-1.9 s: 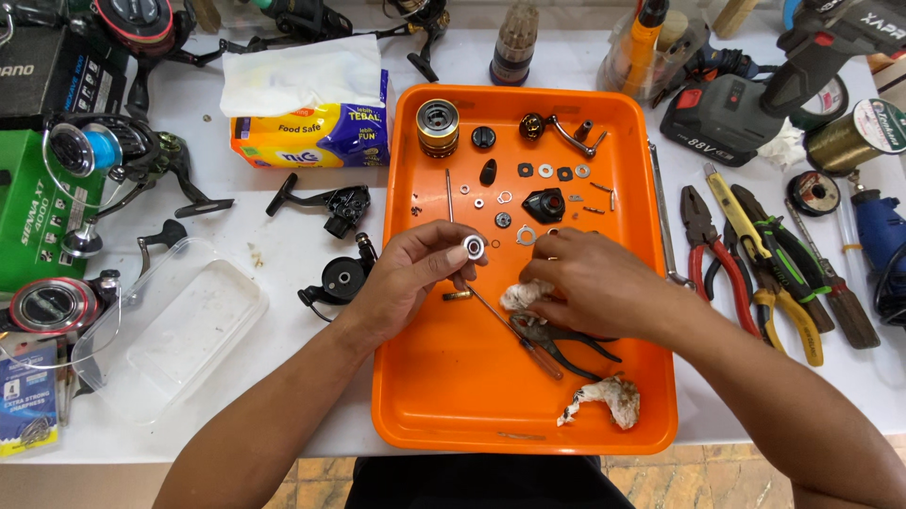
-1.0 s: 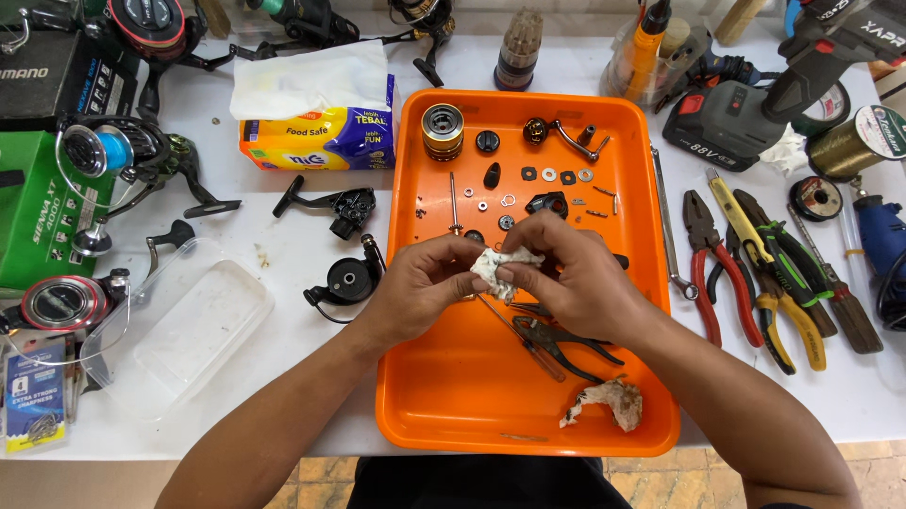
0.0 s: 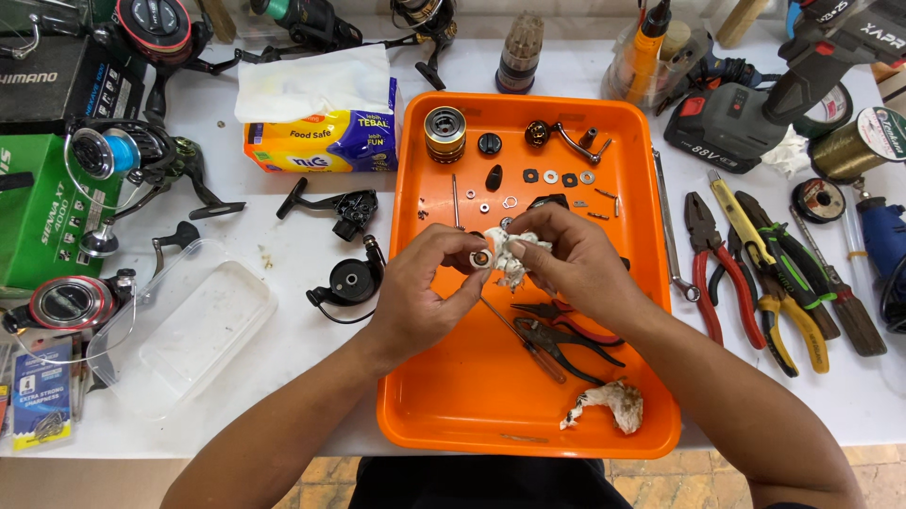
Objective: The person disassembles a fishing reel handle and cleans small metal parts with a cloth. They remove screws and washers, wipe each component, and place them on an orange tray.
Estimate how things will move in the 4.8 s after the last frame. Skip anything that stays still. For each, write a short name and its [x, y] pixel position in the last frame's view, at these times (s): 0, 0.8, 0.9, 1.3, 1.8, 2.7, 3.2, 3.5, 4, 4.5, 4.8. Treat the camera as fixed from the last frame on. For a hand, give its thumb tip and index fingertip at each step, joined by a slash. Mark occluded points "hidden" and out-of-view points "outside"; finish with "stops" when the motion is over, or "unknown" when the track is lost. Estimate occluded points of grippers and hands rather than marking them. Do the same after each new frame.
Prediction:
crumpled white cleaning tissue: [511, 257] [503, 262] [505, 263] [504, 231] [509, 253] [497, 275] [513, 302] [517, 287] [521, 281] [517, 286] [523, 296]
left hand: [489, 270]/[486, 245] [495, 273]/[492, 247] [500, 277]/[496, 247] [492, 272]/[486, 246] [492, 274]/[487, 248] [486, 264]/[488, 243] [497, 284]/[509, 259] [502, 293]/[499, 233] [505, 303]/[500, 218] [501, 280]/[498, 229] [503, 283]/[505, 251]
right hand: [517, 244]/[511, 231] [511, 263]/[506, 246] [513, 263]/[504, 249] [517, 251]/[519, 242] [530, 252]/[520, 252] [510, 253]/[506, 267] [498, 278]/[497, 276] [511, 264]/[504, 264] [511, 254]/[513, 263] [509, 264]/[504, 266] [510, 271]/[517, 278]

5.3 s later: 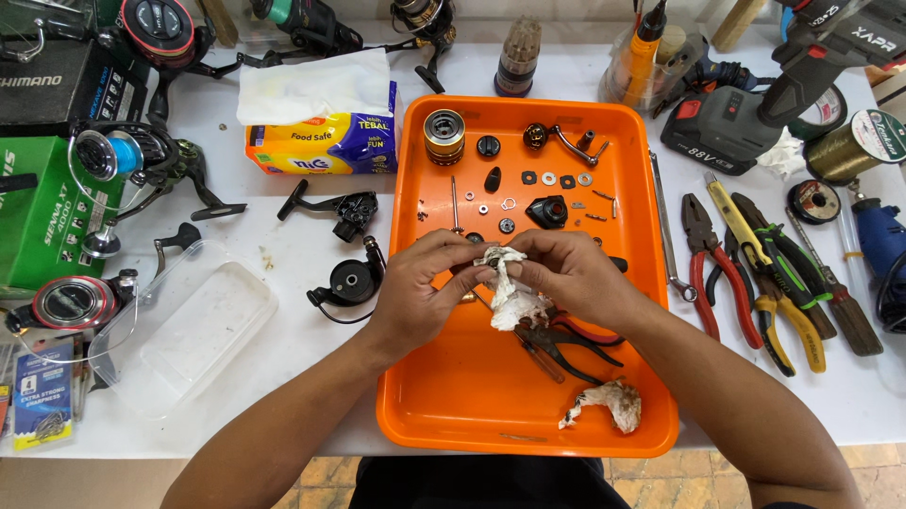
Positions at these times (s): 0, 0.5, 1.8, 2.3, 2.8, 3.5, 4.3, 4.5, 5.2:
left hand: [488, 268]/[492, 247] [483, 271]/[491, 255] [495, 273]/[493, 264] [494, 269]/[498, 248] [482, 263]/[487, 263] [492, 264]/[484, 274] [495, 274]/[501, 241] stops

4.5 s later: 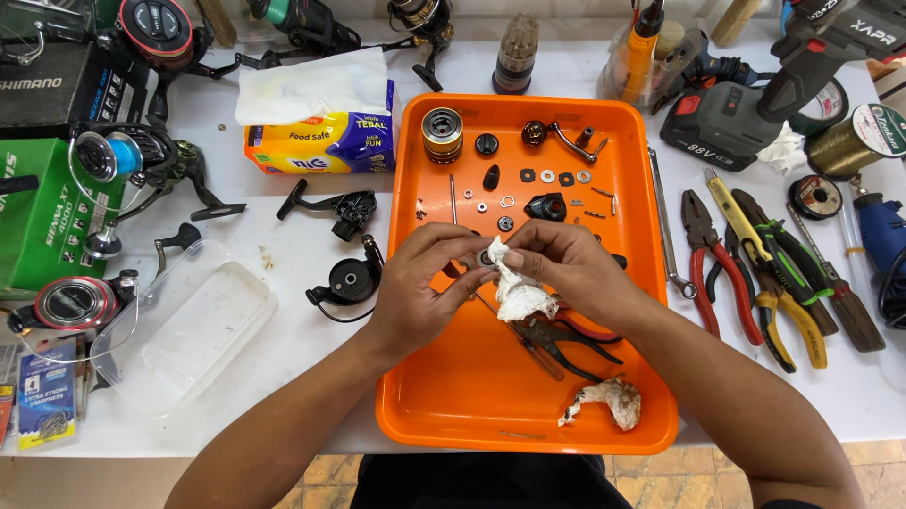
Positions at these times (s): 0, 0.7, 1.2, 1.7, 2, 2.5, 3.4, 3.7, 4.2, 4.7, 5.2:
small metal pinion gear with bearing: [484, 259] [484, 261] [479, 263] [486, 269] [491, 272] [498, 278] [495, 272] [477, 252] stops
silver metal collar ring: [487, 257] [486, 261] hidden hidden hidden [506, 278] [505, 270] [521, 250] [518, 261] [510, 265] [501, 269]
crumpled white cleaning tissue: [520, 287] [519, 290] [522, 288] [527, 296] [529, 301] [534, 307] [529, 303] [546, 287] [539, 260] [532, 267] [537, 276]
left hand: [489, 267]/[489, 238] [493, 267]/[493, 237] [487, 268]/[490, 243] [492, 273]/[507, 254] [496, 279]/[504, 260] [499, 287]/[504, 261] [496, 282]/[496, 260] [481, 264]/[482, 238] [476, 263]/[474, 238] [472, 255]/[474, 231] [470, 264]/[471, 239]
right hand: [505, 253]/[498, 264] [505, 253]/[498, 266] [501, 267]/[499, 260] [508, 272]/[502, 261] [505, 275]/[497, 264] [505, 281]/[496, 273] [507, 275]/[496, 263] [525, 255]/[521, 240] [528, 261]/[525, 255] [529, 267]/[523, 260] [527, 286]/[516, 273]

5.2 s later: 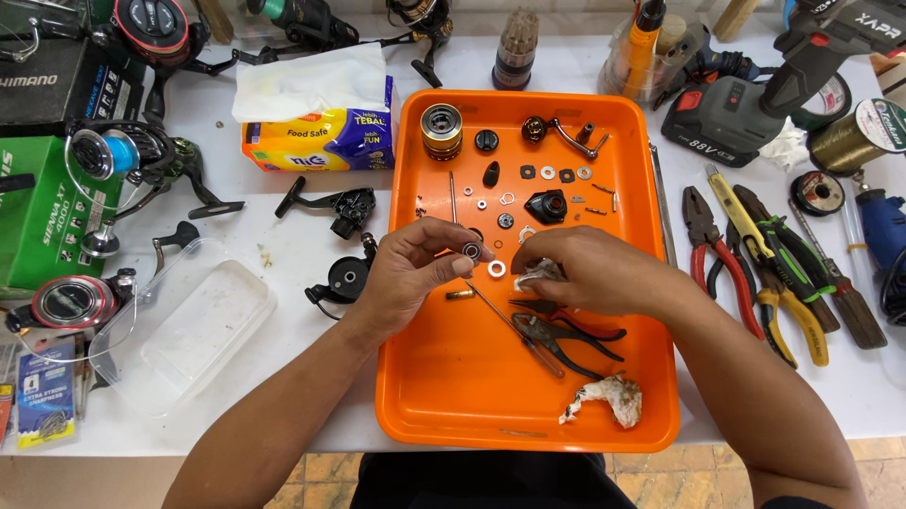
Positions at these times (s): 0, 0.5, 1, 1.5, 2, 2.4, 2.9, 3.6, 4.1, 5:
small metal pinion gear with bearing: [470, 250] [472, 252] [472, 255] [479, 259] [500, 273] hidden hidden [541, 259] hidden hidden
crumpled white cleaning tissue: [538, 274] [538, 321] [544, 358] stops
black-handled pliers: [552, 336] [552, 336] [555, 353] [555, 391] stops
red-handled needle-nose pliers: [562, 311] [562, 311] [596, 337] [590, 350] stops
small black-handled screwdriver: [616, 258] [616, 258] [616, 258] [616, 258] [616, 258] [616, 258] [580, 285] [587, 301] stops
left hand: [471, 262]/[471, 237] [471, 262]/[473, 237] [472, 266]/[474, 239] [479, 268]/[483, 241] [496, 278]/[503, 255] [465, 237]/[481, 231] [466, 239]/[481, 232] [450, 226]/[467, 223] stops
right hand: [527, 284]/[517, 271] [521, 316]/[512, 305] [543, 306]/[545, 309] [535, 249]/[523, 232] [497, 276]/[491, 269] [579, 248]/[577, 238] [576, 279]/[569, 269] [552, 250]/[548, 236] [510, 240]/[504, 234] [506, 248]/[506, 237]

